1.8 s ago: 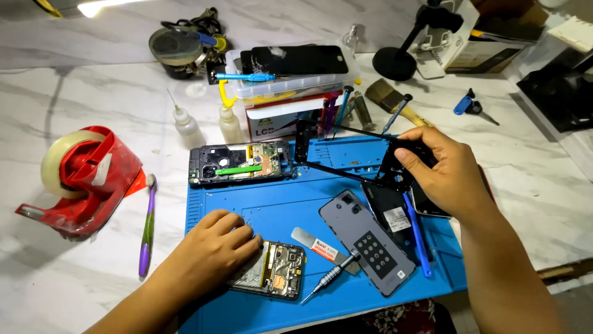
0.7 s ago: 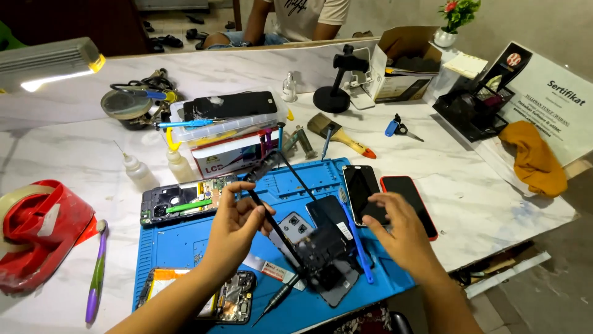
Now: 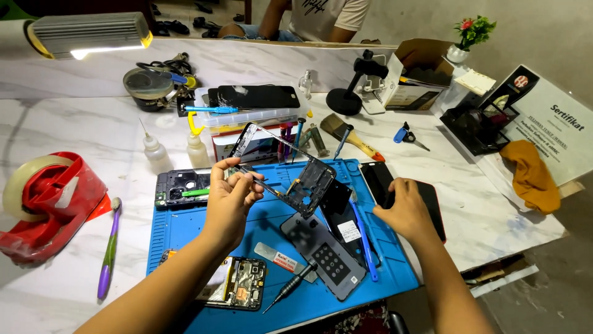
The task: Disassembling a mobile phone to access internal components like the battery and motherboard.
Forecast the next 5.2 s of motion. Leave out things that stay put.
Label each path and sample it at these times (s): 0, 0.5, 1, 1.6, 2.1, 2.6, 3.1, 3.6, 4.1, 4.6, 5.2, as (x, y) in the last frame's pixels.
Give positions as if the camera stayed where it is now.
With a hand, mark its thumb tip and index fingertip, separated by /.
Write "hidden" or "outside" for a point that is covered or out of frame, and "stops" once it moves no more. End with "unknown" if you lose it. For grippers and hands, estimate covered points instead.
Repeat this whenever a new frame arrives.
black phone mid-frame: (283, 169) (274, 163) (270, 162) (274, 159) (273, 160) (268, 161) (253, 149) (221, 129) (207, 117) (244, 164) (338, 217)
blue toothbrush: (363, 237) (358, 234) (357, 190) (366, 218) stops
glossy dark blue phone back cover: (347, 223) (347, 223) (347, 223) (340, 216) (338, 215) (341, 205) (378, 204) (345, 166) (222, 174) (214, 183) (214, 183)
left hand: (247, 176)/(237, 162) (242, 171)/(231, 157) (240, 170)/(228, 156) (242, 168)/(231, 153) (243, 167)/(232, 152) (240, 166)/(230, 151) (225, 158)/(212, 145) (188, 144)/(173, 133) (162, 135)/(140, 119) (222, 157)/(208, 137) (278, 208)/(286, 193)
right hand: (375, 209)/(392, 193) (355, 231)/(362, 223) (365, 224)/(360, 216) (332, 221)/(342, 196) (322, 227)/(341, 205) (336, 215)/(348, 219) (390, 188)/(389, 179) (359, 163)/(362, 143) (199, 193)/(208, 198) (329, 147)/(304, 151) (369, 223)/(368, 209)

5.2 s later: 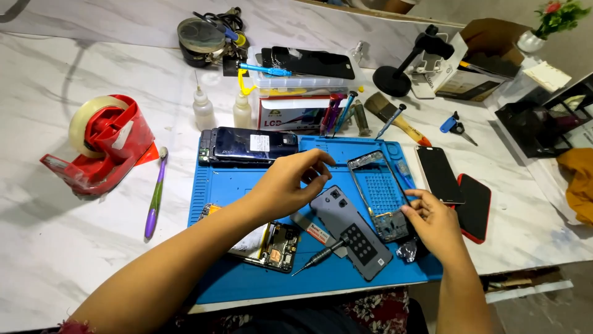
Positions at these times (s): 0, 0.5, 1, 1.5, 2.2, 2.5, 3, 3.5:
black phone mid-frame: (382, 196) (384, 208) (384, 211) (377, 212) stops
grey phone back cover: (351, 233) (351, 233) (351, 233) (352, 231) (342, 227) (336, 224) (336, 211) (332, 195)
left hand: (322, 177)/(332, 163) (328, 196)/(331, 188) (324, 268)/(337, 244) (326, 257)/(336, 232) (291, 200)/(291, 192) (291, 198)/(291, 190) (291, 197)/(292, 180) (288, 187)/(290, 170)
right hand: (405, 208)/(405, 194) (413, 219)/(406, 206) (405, 229)/(411, 211) (351, 273)/(380, 243) (348, 263)/(365, 225) (347, 257)/(363, 224) (354, 243)/(363, 213) (347, 226)/(364, 203)

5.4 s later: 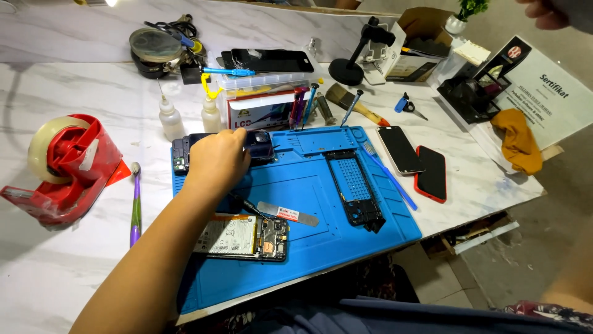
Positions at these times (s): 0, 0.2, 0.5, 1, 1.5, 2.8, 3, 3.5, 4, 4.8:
grey phone back cover: hidden hidden hidden (442, 87) (362, 171) (353, 184) stops
dark metal precision screwdriver: hidden hidden hidden hidden hidden (219, 187) (229, 194) stops
flat metal opening tool: (288, 214) (288, 214) (288, 214) (288, 214) (288, 214) (288, 214) (298, 215) (301, 213) (300, 200) (294, 199)
left hand: (246, 153)/(238, 147) (247, 153)/(239, 146) (248, 152)/(239, 146) (244, 152)/(239, 150) (245, 159)/(238, 158) (273, 184)/(276, 178) (289, 206)/(288, 205) (290, 215)/(294, 206) (287, 202)/(290, 203) (285, 197)/(286, 200)

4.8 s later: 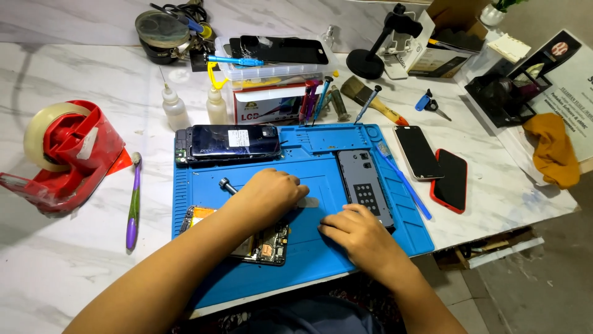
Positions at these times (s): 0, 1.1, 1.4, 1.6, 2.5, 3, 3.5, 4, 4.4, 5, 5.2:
left hand: (291, 197)/(292, 200) (283, 197)/(291, 200) (284, 198)/(291, 199) (284, 198)/(291, 199) (283, 196)/(290, 199) (295, 249)/(301, 242) (293, 317)/(285, 292) (214, 246)/(210, 229) (217, 236)/(214, 214) (205, 230)/(202, 207) (193, 234)/(184, 204)
right hand: (337, 231)/(322, 229) (337, 241)/(338, 240) (340, 245)/(335, 229) (337, 243)/(339, 236) (358, 247)/(350, 245) (362, 252)/(355, 252) (359, 238)/(351, 246) (356, 234)/(352, 235) (377, 197)/(375, 194) (374, 218)/(377, 212) (362, 243)/(348, 236)

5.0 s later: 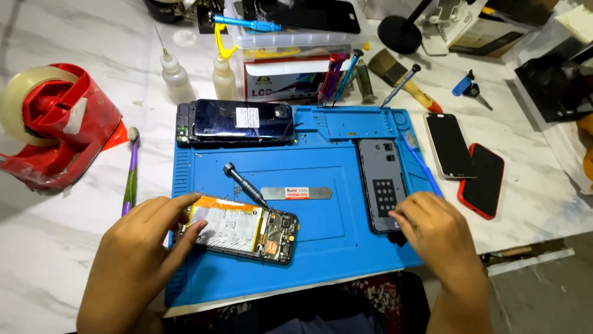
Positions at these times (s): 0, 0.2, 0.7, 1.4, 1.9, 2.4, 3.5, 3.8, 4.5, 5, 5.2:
dark metal precision screwdriver: (246, 186) (246, 186) (246, 186) (246, 186) (252, 183) (298, 163) (291, 173) stops
flat metal opening tool: (296, 193) (296, 193) (296, 193) (291, 195) (272, 195) (297, 191) (291, 192) stops
opened phone body with motherboard: (241, 230) (241, 230) (241, 231) (248, 226) (246, 231) (289, 245) (300, 228) (294, 227) (303, 233) stops
phone battery with orange tab: (227, 225) (227, 225) (227, 225) (237, 224) (236, 230) (280, 243) (291, 227) (289, 223) (283, 209) (275, 210) (274, 212)
left hand: (200, 225)/(197, 197) (188, 225)/(179, 190) (214, 244)/(192, 192) (224, 260)/(235, 206) (214, 263)/(229, 214) (269, 280)/(273, 221) (260, 235)/(254, 211) (268, 248)/(253, 211) (253, 228)/(258, 204) (248, 234)/(246, 233) (248, 237)/(247, 233)
right hand: (391, 218)/(396, 213) (375, 246)/(360, 237) (365, 245)/(356, 243) (324, 198)/(314, 189) (276, 188)/(286, 187) (315, 188)/(316, 177) (294, 212)/(301, 206) (290, 200)/(298, 202) (301, 187)/(303, 192) (304, 204)/(283, 206) (306, 210)/(283, 211)

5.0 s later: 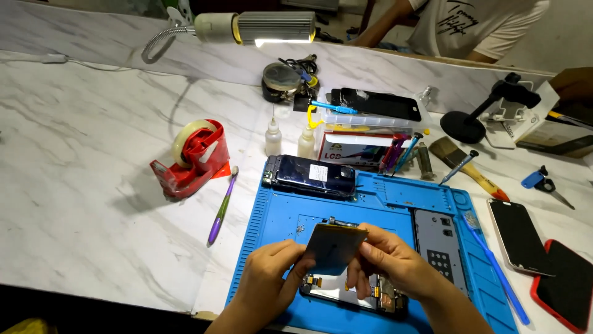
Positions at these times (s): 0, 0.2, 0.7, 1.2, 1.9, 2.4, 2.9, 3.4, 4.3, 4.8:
phone battery with orange tab: (334, 249) (333, 250) (341, 289) (359, 291) (333, 273) (335, 269) (237, 239) (260, 246) (266, 252) (270, 254)
left hand: (311, 257)/(308, 259) (311, 259)/(309, 259) (339, 290)/(316, 292) (361, 307)/(361, 291) (337, 282)/(348, 273) (335, 274)/(347, 264) (247, 246)/(228, 222) (266, 251)/(259, 228) (272, 254)/(270, 233) (275, 251)/(272, 236)
right hand: (361, 246)/(341, 246) (362, 249)/(341, 248) (358, 282)/(374, 284) (361, 304)/(373, 293) (369, 283)/(366, 280) (368, 278)/(365, 274) (416, 282)/(395, 276) (408, 300)/(378, 290) (379, 295)/(371, 277) (384, 285)/(372, 284)

